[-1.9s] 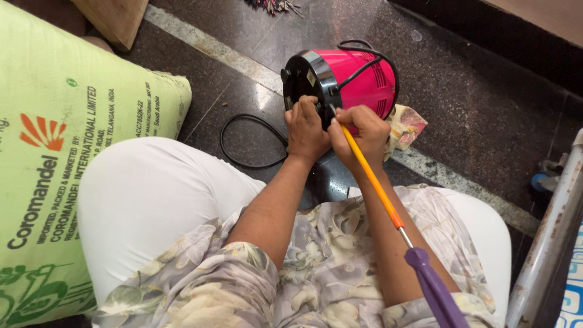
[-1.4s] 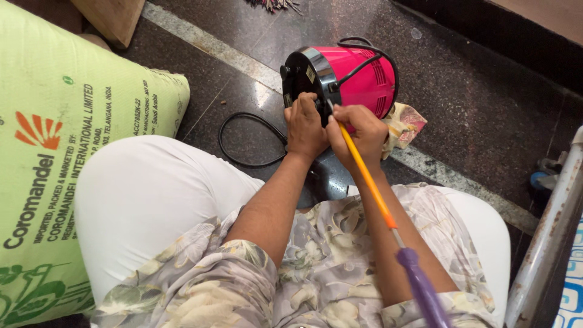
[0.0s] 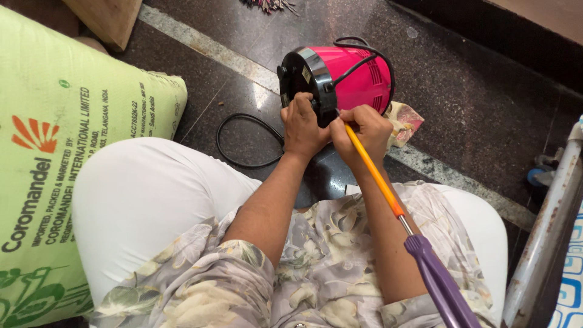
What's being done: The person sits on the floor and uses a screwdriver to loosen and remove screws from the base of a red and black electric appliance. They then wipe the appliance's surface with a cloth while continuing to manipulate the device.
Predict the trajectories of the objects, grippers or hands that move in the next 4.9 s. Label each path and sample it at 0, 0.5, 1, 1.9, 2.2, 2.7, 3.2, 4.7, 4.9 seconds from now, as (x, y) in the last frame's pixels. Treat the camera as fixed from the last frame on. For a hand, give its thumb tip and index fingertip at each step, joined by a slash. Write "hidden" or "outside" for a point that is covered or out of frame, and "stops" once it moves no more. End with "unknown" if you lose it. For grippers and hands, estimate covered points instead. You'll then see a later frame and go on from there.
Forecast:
long orange screwdriver with purple handle: (395, 207) (396, 207) (381, 212) (382, 213) (360, 217) (366, 214) (382, 212) (400, 195) (407, 191)
right hand: (339, 117)/(343, 116) (337, 110)/(341, 105) (332, 113)/(335, 108) (335, 114)/(335, 107) (330, 122)/(329, 111) (333, 114)/(335, 106) stops

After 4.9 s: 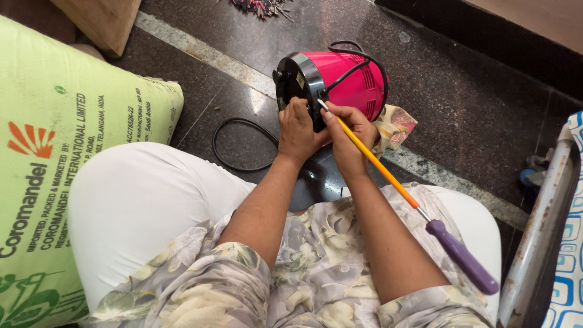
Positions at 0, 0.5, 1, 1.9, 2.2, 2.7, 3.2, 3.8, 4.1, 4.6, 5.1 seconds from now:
pink and black electric appliance: (331, 91) (330, 92) (322, 101) (330, 107) (327, 105) stops
long orange screwdriver with purple handle: (401, 191) (412, 185) (426, 180) (407, 203) (361, 215) (370, 213) (366, 212) (382, 207) stops
left hand: (337, 125)/(307, 103) (336, 119)/(305, 101) (339, 114)/(303, 73) (342, 74)/(337, 74) (336, 69)/(334, 71) stops
right hand: (328, 114)/(327, 106) (337, 108)/(338, 101) (342, 104)/(344, 101) (342, 111)/(346, 103) (330, 113)/(335, 108) (329, 110)/(334, 106) (326, 112)/(330, 107) (331, 110)/(334, 105) (332, 109)/(335, 105) (331, 109)/(334, 104) (326, 109)/(328, 105)

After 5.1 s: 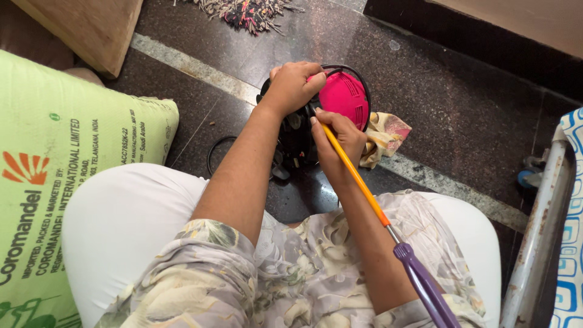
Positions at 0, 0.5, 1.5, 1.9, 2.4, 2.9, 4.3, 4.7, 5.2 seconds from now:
long orange screwdriver with purple handle: (381, 214) (403, 200) (386, 214) (417, 191) (370, 221) (395, 204) (402, 199) (406, 192) (402, 198)
right hand: (315, 118)/(318, 114) (327, 113)/(327, 113) (321, 121)/(323, 119) (328, 116)/(330, 116) (318, 123)/(321, 118) (323, 120)/(325, 115) (321, 114)/(322, 112) (323, 116)/(323, 115) (325, 117)/(326, 116)

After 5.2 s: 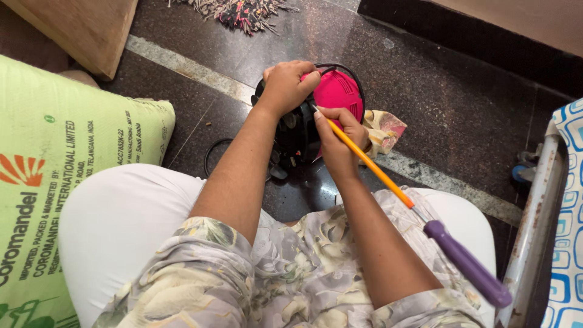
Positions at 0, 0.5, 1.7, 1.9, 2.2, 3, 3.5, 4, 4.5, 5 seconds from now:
long orange screwdriver with purple handle: (399, 194) (410, 188) (386, 212) (385, 218) (385, 224) (356, 238) (361, 225) (360, 226) (356, 238) (361, 239)
right hand: (320, 114)/(321, 114) (323, 110)/(324, 112) (321, 123)/(324, 119) (322, 127)/(324, 124) (322, 131)/(324, 127) (311, 135)/(315, 133) (317, 128)/(320, 126) (319, 133)/(322, 131) (321, 141)/(324, 139) (323, 142)/(326, 141)

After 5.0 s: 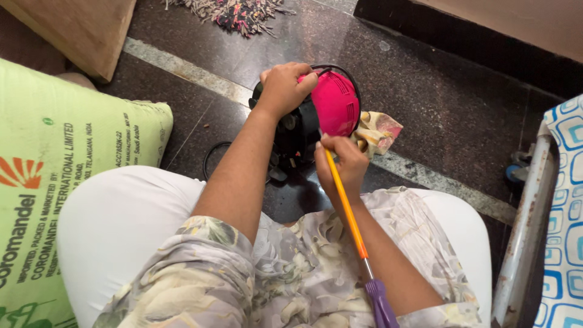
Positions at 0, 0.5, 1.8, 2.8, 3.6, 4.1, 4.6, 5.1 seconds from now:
pink and black electric appliance: (307, 113) (302, 113) (301, 115) (297, 115) (291, 114) (294, 113) stops
long orange screwdriver with purple handle: (359, 241) (351, 229) (346, 229) (339, 238) (327, 234) (353, 229) (347, 215) (363, 226)
right hand: (320, 143)/(324, 143) (317, 132)/(319, 131) (308, 131)/(311, 130) (298, 142)/(300, 138) (301, 136)/(303, 130) (309, 128)/(311, 123) (308, 121)/(312, 118) (323, 125)/(326, 119)

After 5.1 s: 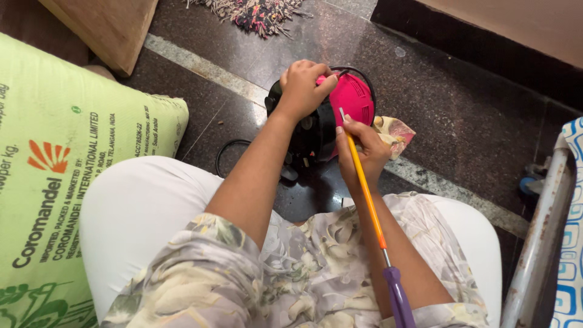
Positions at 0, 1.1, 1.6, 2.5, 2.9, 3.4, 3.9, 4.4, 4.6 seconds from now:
long orange screwdriver with purple handle: (377, 228) (427, 222) (413, 210) (412, 211) (406, 216) (348, 198) (280, 139) (297, 96) (297, 111)
yellowish patterned cloth: (394, 137) (378, 125) (327, 135) (297, 136) (266, 158) (285, 191) (303, 193) (343, 164) (358, 138)
left hand: (335, 80)/(329, 78) (379, 140)/(379, 130) (309, 104)/(316, 102) (263, 99)/(258, 91) (283, 119)/(285, 117) (366, 181)/(367, 169) (290, 112)/(299, 103) (313, 83)/(309, 73) (323, 94)/(320, 86)
right hand: (342, 127)/(345, 122) (388, 113)/(394, 105) (338, 133)/(343, 121) (327, 143)/(329, 131) (362, 118)/(366, 108) (346, 122)/(355, 101) (338, 198)/(346, 190) (372, 111)/(369, 106) (371, 86)/(375, 82)

